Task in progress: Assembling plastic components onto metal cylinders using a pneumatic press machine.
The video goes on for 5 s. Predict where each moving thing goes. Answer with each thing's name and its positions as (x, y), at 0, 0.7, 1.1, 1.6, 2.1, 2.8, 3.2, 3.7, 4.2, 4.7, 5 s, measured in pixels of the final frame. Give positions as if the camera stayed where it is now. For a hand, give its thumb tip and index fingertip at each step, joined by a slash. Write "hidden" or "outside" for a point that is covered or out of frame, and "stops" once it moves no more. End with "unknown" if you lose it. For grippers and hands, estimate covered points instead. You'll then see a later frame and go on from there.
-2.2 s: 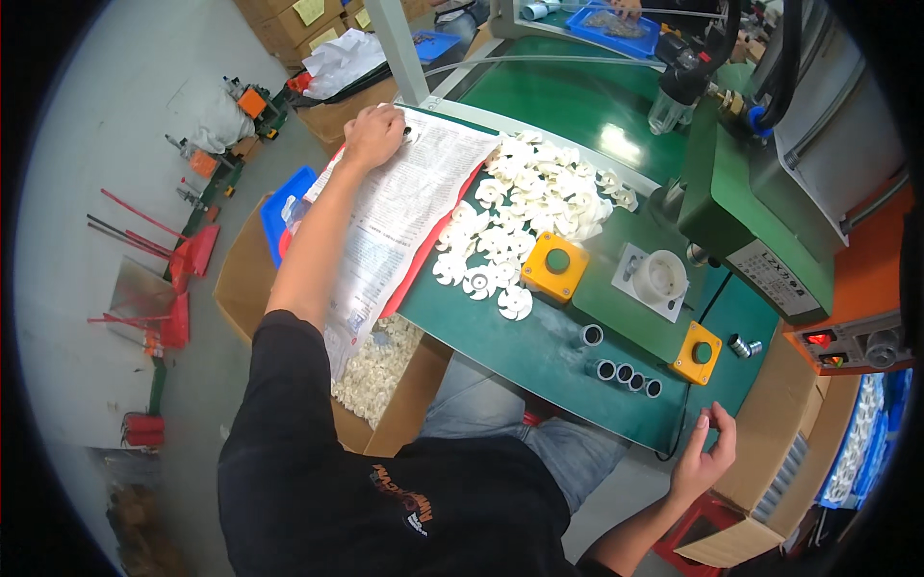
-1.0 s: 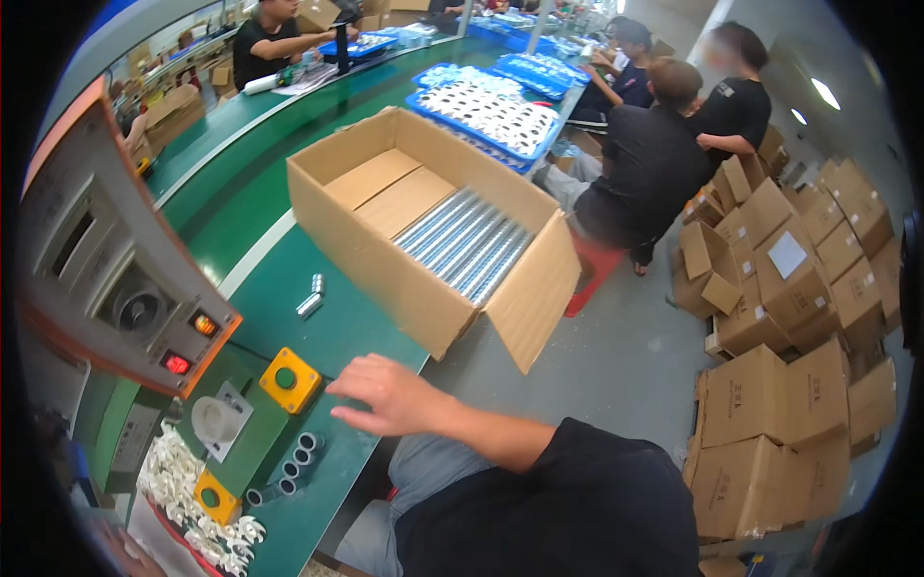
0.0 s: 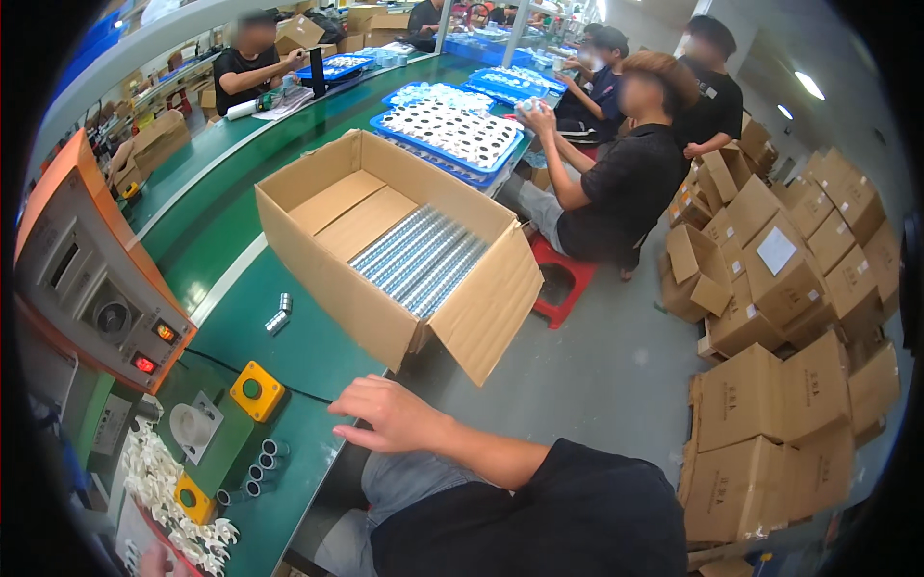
short metal cylinder: (276, 323) (276, 323) (276, 323) (276, 323) (276, 323) (276, 323) (277, 322) (245, 327) (243, 342) (294, 341) (283, 347)
right hand: (341, 431)/(336, 410) (334, 435)/(332, 415) (322, 445)/(319, 426) (317, 459)/(312, 441) (308, 449)/(287, 427) (285, 339)/(275, 320) (285, 328)/(279, 312) (252, 341)/(250, 322) (257, 351)/(251, 329) (312, 346)/(308, 317) (316, 362)/(310, 331)

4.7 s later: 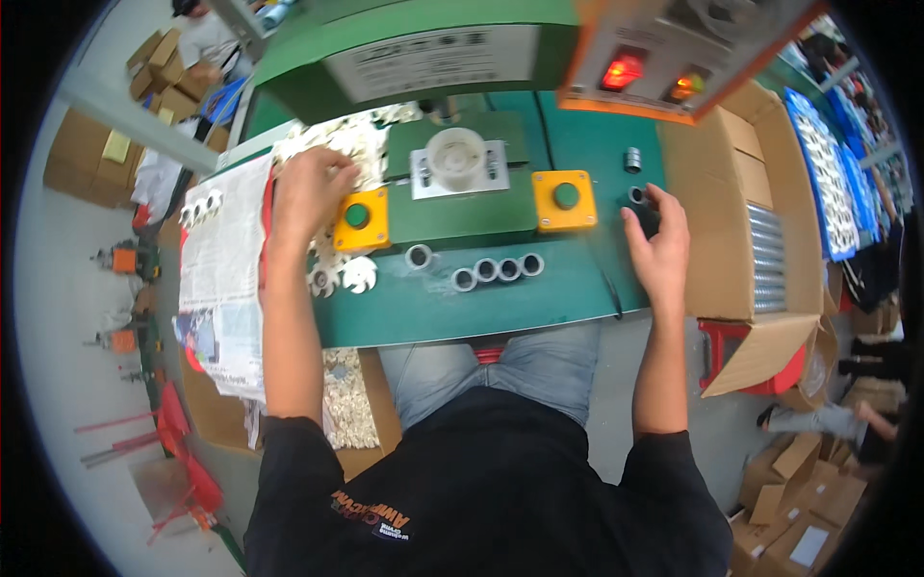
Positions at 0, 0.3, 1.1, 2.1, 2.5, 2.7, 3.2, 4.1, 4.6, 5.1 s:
short metal cylinder: (531, 265) (531, 265) (531, 265) (531, 265) (531, 265) (531, 265) (531, 265) (545, 262) (558, 264) (567, 263)
white plastic impeller: hidden (317, 169) (446, 157) (453, 151) (449, 154) (449, 154) (449, 154) (452, 137) (429, 163) (220, 201)
left hand: (354, 170)/(345, 166) (326, 164)/(318, 162) (434, 157)/(429, 153) (440, 172)/(439, 164) (360, 198)/(356, 192) (364, 241)/(357, 216) (354, 236)/(356, 211) (488, 137)/(443, 92) (434, 162)/(410, 136) (234, 204)/(219, 200)
right hand: (629, 212)/(649, 188) (623, 229)/(646, 202) (622, 232)/(640, 206) (575, 222)/(588, 187) (574, 225)/(582, 191) (564, 229)/(574, 195) (561, 245)/(571, 207) (536, 271)/(548, 250) (547, 270)/(558, 249) (555, 269)/(568, 248)

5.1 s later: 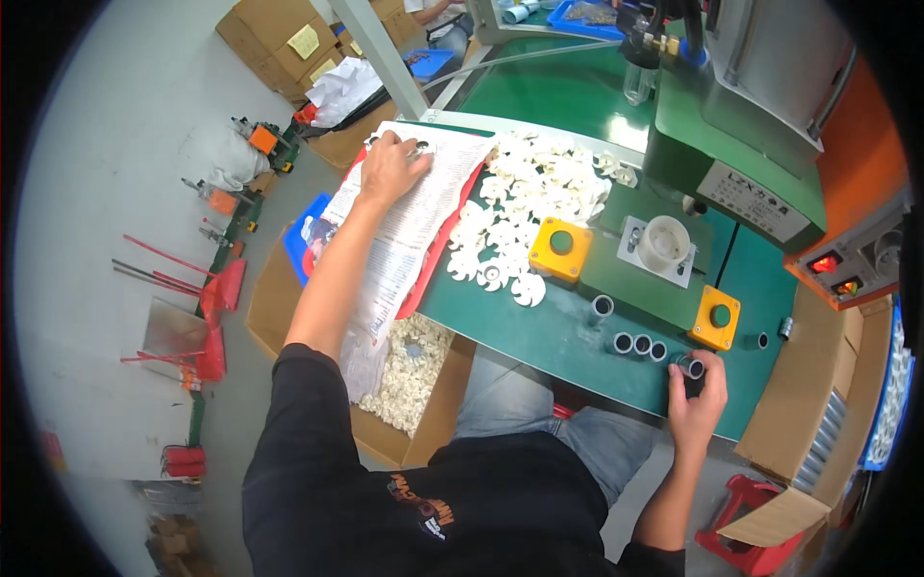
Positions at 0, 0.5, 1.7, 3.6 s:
short metal cylinder: (693, 369) (691, 365) (718, 362) (687, 373)
left hand: (430, 159)/(416, 146) (414, 159)/(406, 152) (387, 151)/(383, 144) (578, 179)/(586, 162)
right hand: (676, 369)/(695, 358) (675, 370)/(694, 357) (693, 363)/(717, 350) (669, 382)/(691, 359)

